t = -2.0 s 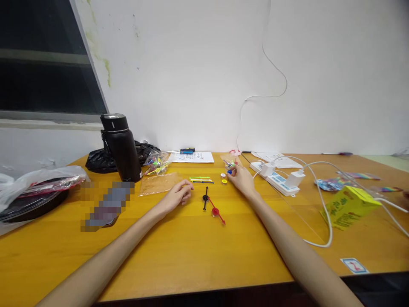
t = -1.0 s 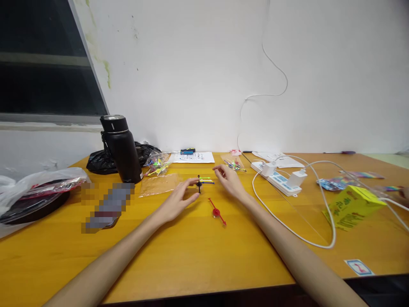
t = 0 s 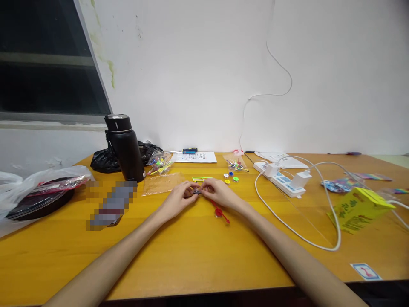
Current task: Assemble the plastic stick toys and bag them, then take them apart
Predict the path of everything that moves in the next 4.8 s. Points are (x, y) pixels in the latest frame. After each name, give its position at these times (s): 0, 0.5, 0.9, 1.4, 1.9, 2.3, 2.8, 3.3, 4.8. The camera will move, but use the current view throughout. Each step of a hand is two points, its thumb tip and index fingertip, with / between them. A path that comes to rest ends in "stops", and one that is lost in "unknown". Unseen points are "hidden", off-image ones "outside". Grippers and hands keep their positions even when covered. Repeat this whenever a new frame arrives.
black plastic stick: (197, 191) (197, 180) (202, 189) (196, 182) (197, 184) (194, 188) (214, 170) (205, 182) (205, 185)
black plastic disc: (197, 191) (194, 180) (200, 187) (194, 182) (196, 185) (191, 190) (191, 193) (194, 199) (212, 178)
left hand: (199, 195)/(202, 188) (191, 179)/(193, 178) (200, 190)/(202, 185) (195, 183)/(198, 183) (195, 183)/(199, 182) (193, 183)/(192, 190) (195, 188)/(195, 192) (201, 193)/(198, 196) (192, 180)/(197, 191)
right hand: (202, 190)/(201, 190) (201, 178)/(199, 180) (200, 180)/(200, 184) (197, 185)/(192, 180) (198, 187)/(194, 179) (195, 185)/(193, 185) (212, 171)/(212, 168) (209, 182)/(204, 181) (208, 179)/(217, 182)

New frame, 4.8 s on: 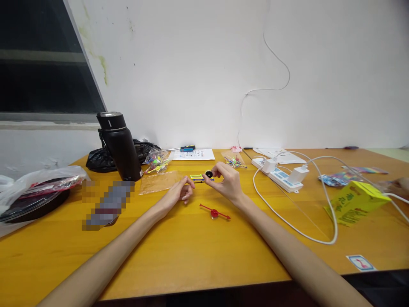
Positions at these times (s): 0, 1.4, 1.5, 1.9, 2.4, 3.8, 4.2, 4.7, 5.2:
black plastic disc: (209, 175) (237, 168) stops
red plastic stick: (215, 211) (215, 211) (214, 212) (192, 169) (199, 175) (192, 186) (193, 188) (191, 180) (193, 175)
red plastic disc: (214, 213) (214, 213) (213, 214) (192, 169) (199, 173) (191, 187) (192, 188) (188, 180) (179, 179)
left hand: (189, 177)/(194, 188) (205, 205)/(204, 204) (204, 203)/(203, 203) (186, 176)/(181, 174) (195, 185)/(191, 183) (195, 186)/(196, 192) (195, 188)/(197, 194) (191, 184)/(190, 183) (186, 174)/(182, 177)
right hand: (205, 176)/(214, 179) (239, 168)/(239, 166) (238, 165)/(237, 164) (209, 168)/(200, 171) (199, 177)/(196, 172) (195, 184)/(191, 186) (196, 187)/(193, 191) (196, 180)/(195, 178) (203, 174)/(201, 173)

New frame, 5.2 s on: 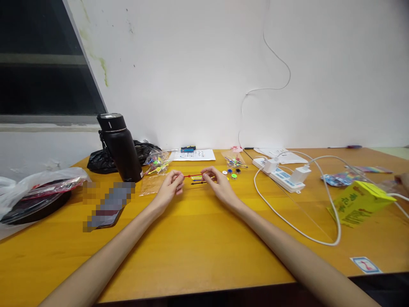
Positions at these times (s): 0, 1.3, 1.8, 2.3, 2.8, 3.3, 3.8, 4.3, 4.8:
red plastic stick: (194, 176) (199, 166) (199, 181) stops
red plastic disc: (178, 180) (174, 183) (180, 188) (185, 189) (192, 192) (214, 174) (218, 173) (229, 166) (245, 164)
left hand: (187, 175)/(182, 178) (182, 173)/(180, 177) (188, 184)/(189, 181) (186, 195)/(193, 179) (193, 196)/(199, 182) (195, 186)/(201, 185) (196, 186)/(202, 189) (197, 197)/(203, 201) (197, 197)/(203, 201)
right hand: (204, 174)/(201, 174) (210, 169)/(208, 170) (208, 179)/(207, 179) (202, 181)/(197, 177) (193, 196)/(194, 191) (210, 173)/(220, 180) (212, 171)/(221, 180) (226, 163)/(224, 163) (241, 162)/(239, 161)

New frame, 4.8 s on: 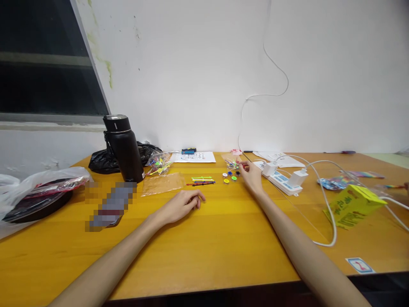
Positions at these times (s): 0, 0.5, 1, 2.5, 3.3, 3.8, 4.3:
red plastic disc: (245, 166) (245, 173) hidden (247, 176) stops
left hand: (199, 198)/(205, 203) (199, 198)/(204, 203) (198, 199)/(205, 203) (190, 193)/(191, 199) (190, 193)/(192, 198) (192, 194)/(195, 199) (203, 196)/(205, 188)
right hand: (241, 165)/(239, 164) (242, 173)/(242, 171) (244, 171)/(241, 172) (210, 195)/(208, 200) (220, 187)/(215, 189) (235, 181)/(231, 179) (203, 197)/(201, 194)

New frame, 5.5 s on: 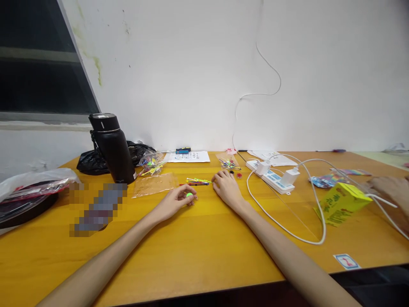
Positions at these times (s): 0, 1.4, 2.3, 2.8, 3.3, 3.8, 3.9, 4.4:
green plastic disc: (189, 195) (188, 189) stops
green plastic stick: (197, 179) (204, 168) (186, 190) stops
left hand: (196, 196)/(196, 196) (193, 192)/(194, 187) stops
right hand: (214, 182)/(212, 181) (211, 176)/(210, 174) (199, 191)/(197, 190) (203, 189)/(200, 189) (202, 192)/(198, 190) stops

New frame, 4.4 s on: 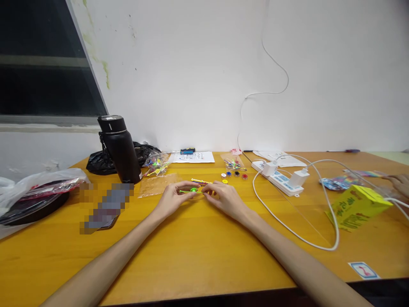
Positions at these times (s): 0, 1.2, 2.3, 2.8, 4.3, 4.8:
green plastic disc: (193, 190) (200, 193) (194, 188) (202, 179) (144, 202) (144, 203)
green plastic stick: (192, 192) (197, 199) (193, 187) (202, 179) (142, 202) (144, 199)
left hand: (198, 193)/(200, 187) (203, 196)/(206, 198) (193, 184)/(196, 180) (195, 185)/(196, 182) (152, 194)/(145, 200) (150, 191)/(146, 193)
right hand: (207, 194)/(202, 193) (206, 191)/(199, 184) (199, 195)/(197, 203) (202, 190)/(200, 190) (198, 202)/(196, 208) (199, 201)/(197, 208)

